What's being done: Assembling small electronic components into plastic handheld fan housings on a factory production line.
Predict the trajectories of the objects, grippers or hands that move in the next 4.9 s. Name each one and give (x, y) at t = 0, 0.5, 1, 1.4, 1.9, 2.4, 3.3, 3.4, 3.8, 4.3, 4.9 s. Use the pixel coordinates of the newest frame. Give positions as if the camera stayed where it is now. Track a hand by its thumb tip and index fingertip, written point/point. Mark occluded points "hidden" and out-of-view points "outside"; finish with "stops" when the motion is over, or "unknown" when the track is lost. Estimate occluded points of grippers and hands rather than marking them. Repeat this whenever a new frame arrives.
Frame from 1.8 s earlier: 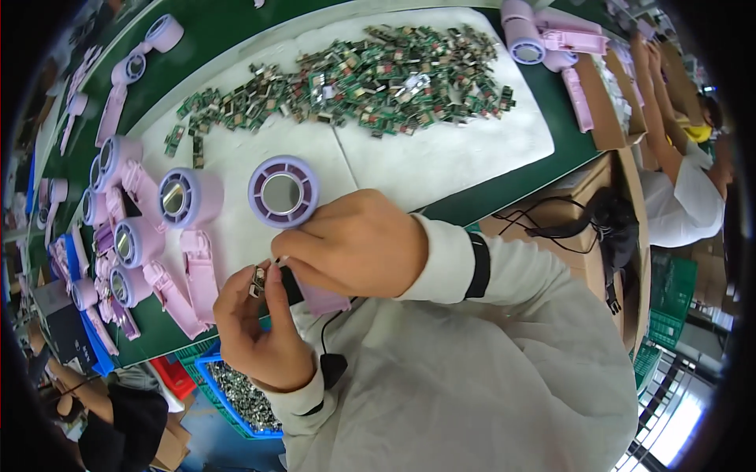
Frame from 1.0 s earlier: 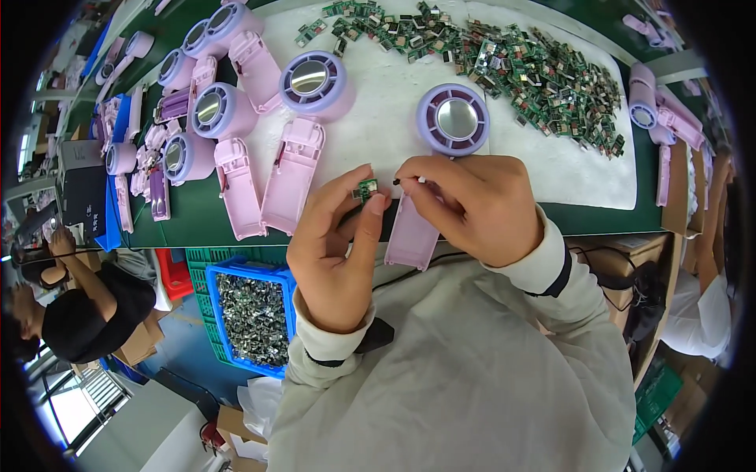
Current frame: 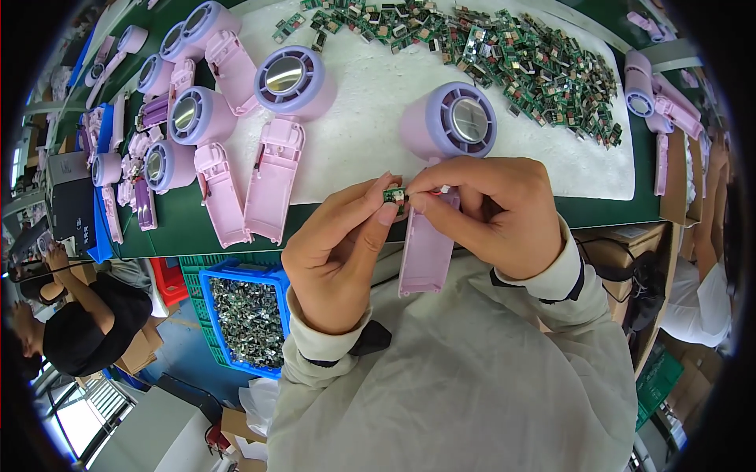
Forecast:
pink and lilac handheld fan housing: (438, 171) (449, 184) (430, 173) (442, 148) (443, 148) (445, 154) hidden hidden outside stops
small green circuit board: (393, 195) (422, 213) (392, 200) (406, 176) (407, 171) (416, 178) hidden hidden outside stops
small green circuit board: hidden hidden hidden hidden hidden hidden hidden hidden (406, 60) (395, 63) (432, 139)
left hand: (387, 217)/(389, 182) (407, 228)/(415, 200) (391, 213)/(387, 182) (401, 195)/(395, 160) (399, 190)/(393, 158) (403, 198)/(401, 167) (441, 87)/(444, 30) (421, 85)/(429, 35) (402, 88)/(412, 67) (414, 100)/(425, 74) (418, 154)/(422, 131)
right hand: (428, 203)/(419, 186) (443, 220)/(441, 192) (430, 207)/(430, 185) (437, 167)/(432, 145) (443, 169)/(432, 150) (448, 179)/(436, 168) outside outside (597, 19)/(608, 24) (617, 17)/(625, 16) (635, 11)/(639, 12)

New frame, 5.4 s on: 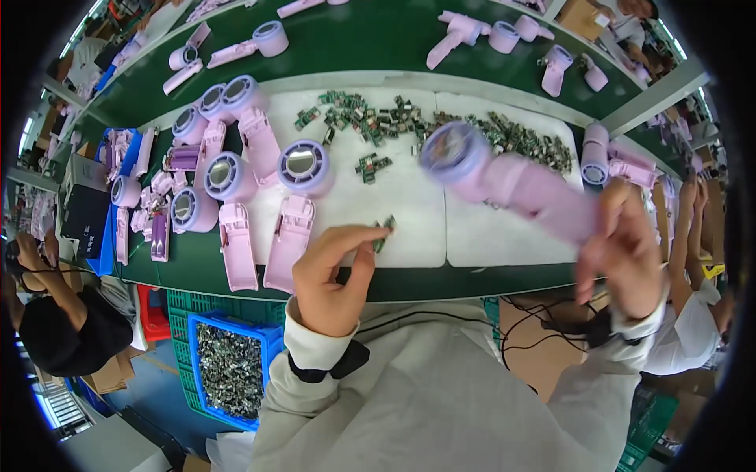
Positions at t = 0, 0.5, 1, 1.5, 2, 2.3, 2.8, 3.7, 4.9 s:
pink and lilac handheld fan housing: (502, 179) (411, 222) (410, 218) (411, 217) (414, 228) (416, 236) (420, 239) (411, 227) (414, 220)
small green circuit board: (383, 232) (360, 252) (405, 305) (366, 240) (383, 246) (388, 255) (397, 270) (380, 252) (401, 245)
left hand: (372, 249)/(377, 227) (359, 269)/(347, 241) (391, 310)/(401, 290) (362, 259)/(357, 232) (374, 260)/(376, 228) (376, 267)/(382, 237) (387, 284)/(396, 254) (378, 267)/(375, 237) (397, 261)/(396, 233)
right hand: (586, 241)/(609, 229) (424, 312)/(417, 293) (417, 253)/(388, 240) (406, 248)/(397, 233) (409, 252)/(408, 239) (413, 262)/(409, 251) (417, 274)/(415, 262) (410, 270)/(402, 254) (430, 249)/(419, 234)

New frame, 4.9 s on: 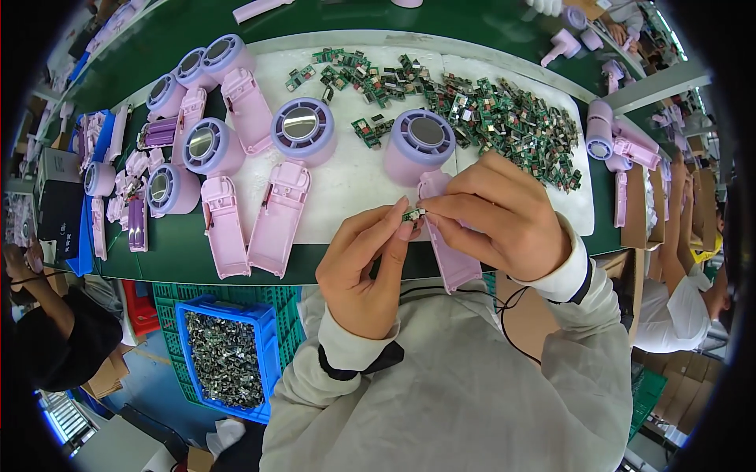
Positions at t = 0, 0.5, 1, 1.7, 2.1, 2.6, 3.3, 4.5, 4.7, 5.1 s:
pink and lilac handheld fan housing: (433, 186) (429, 190) (418, 203) (556, 12) (575, 42) stops
pink and lilac handheld fan housing: hidden hidden hidden (627, 76) (597, 71) (508, 153) (392, 203) (383, 218) (390, 216) (414, 212)
small green circuit board: (412, 215) (411, 220) (407, 224) (537, 4) (555, 28) (555, 28) (555, 28) (555, 28) (555, 28) hidden
small green circuit board: hidden hidden hidden hidden (379, 196) (371, 202) hidden (358, 225) (359, 224) (371, 222)
left hand: (405, 232)/(406, 201) (405, 240)/(411, 206) (401, 253)/(402, 215) (365, 189)/(372, 149) (367, 215)/(371, 185) (360, 221)/(367, 193) (398, 296)/(407, 278) (366, 241)/(349, 210) (369, 240)/(354, 208) (371, 244)/(367, 207)
right hand: (443, 219)/(433, 202) (446, 222)/(438, 208) (433, 241)/(429, 219) (551, 19)/(547, 18) (586, 65)/(589, 69) (507, 234)/(499, 221) (411, 250)/(382, 233) (395, 224)/(388, 215) (395, 225)/(390, 215) (407, 226)/(405, 216)

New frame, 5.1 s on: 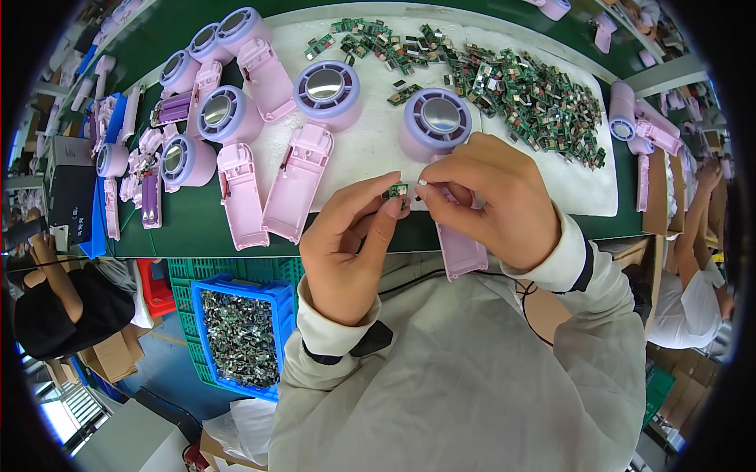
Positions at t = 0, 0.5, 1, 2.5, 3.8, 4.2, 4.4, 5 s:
pink and lilac handheld fan housing: (446, 168) (443, 172) (450, 172) (485, 171) (479, 176) (583, 147) (545, 17) outside
small green circuit board: (396, 190) (388, 193) (405, 194) (452, 187) (453, 206) (547, 111) outside outside
left hand: (395, 213)/(391, 174) (390, 212)/(387, 174) (403, 215)/(400, 175) (432, 203)/(439, 170) (422, 225)/(437, 197) (412, 135)/(420, 90) (420, 133)/(433, 96) (411, 153)/(416, 115)
right hand: (433, 194)/(431, 184) (438, 209)/(423, 200) (440, 203)/(434, 191) (470, 194)/(475, 181) (466, 217)/(472, 211) (554, 109)/(538, 103) outside (585, 35)/(582, 37)

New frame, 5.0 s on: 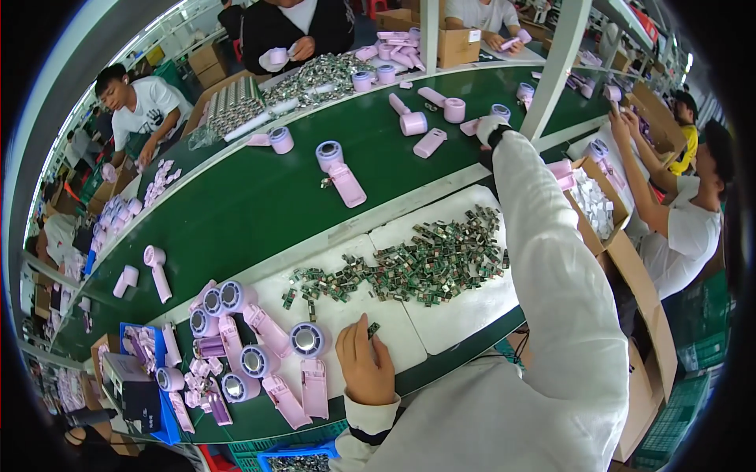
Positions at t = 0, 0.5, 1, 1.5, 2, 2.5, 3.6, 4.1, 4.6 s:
pink and lilac handheld fan housing: (487, 120) (454, 158) (390, 332) (387, 329) (388, 340) (397, 348) (400, 338) (397, 322) (397, 340)
small green circuit board: (372, 329) (379, 350) (374, 370) (392, 378) (364, 355) (387, 363) (390, 340) (381, 324) (384, 347)
left hand: (376, 339)/(368, 317) (374, 362)/(368, 343) (385, 388)/(378, 371) (395, 384)/(390, 367) (366, 365)/(355, 349) (380, 379)/(379, 364) (388, 350)/(384, 337) (379, 328)/(373, 315) (383, 359)/(379, 345)
right hand: (474, 125)/(474, 127) (476, 196)/(474, 197) (406, 359)/(399, 347) (384, 350)/(375, 348) (383, 356)/(377, 348) (400, 367)/(397, 358) (421, 352)/(405, 352) (404, 329)/(398, 334) (406, 349)/(395, 347)

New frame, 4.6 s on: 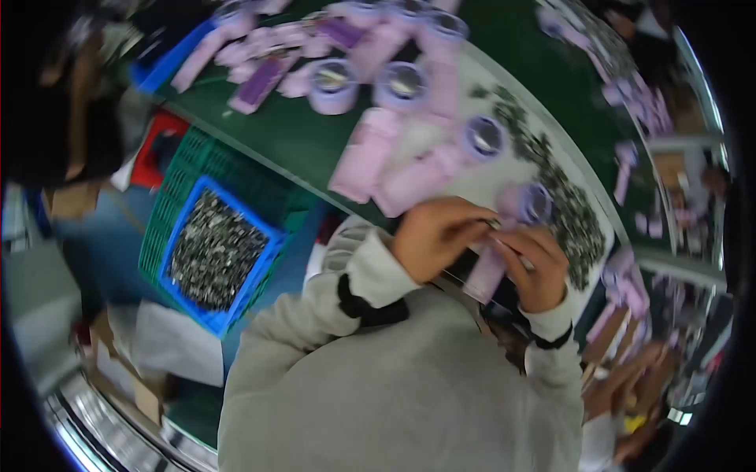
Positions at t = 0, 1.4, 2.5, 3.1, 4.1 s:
left hand: (476, 231)/(491, 218) (464, 232)/(482, 218) (467, 239)/(489, 221) (247, 150)/(203, 112) unknown
right hand: (502, 248)/(500, 237) (492, 242)/(495, 234) (541, 239)/(544, 228) (568, 224)/(570, 214) (596, 330)/(598, 329)

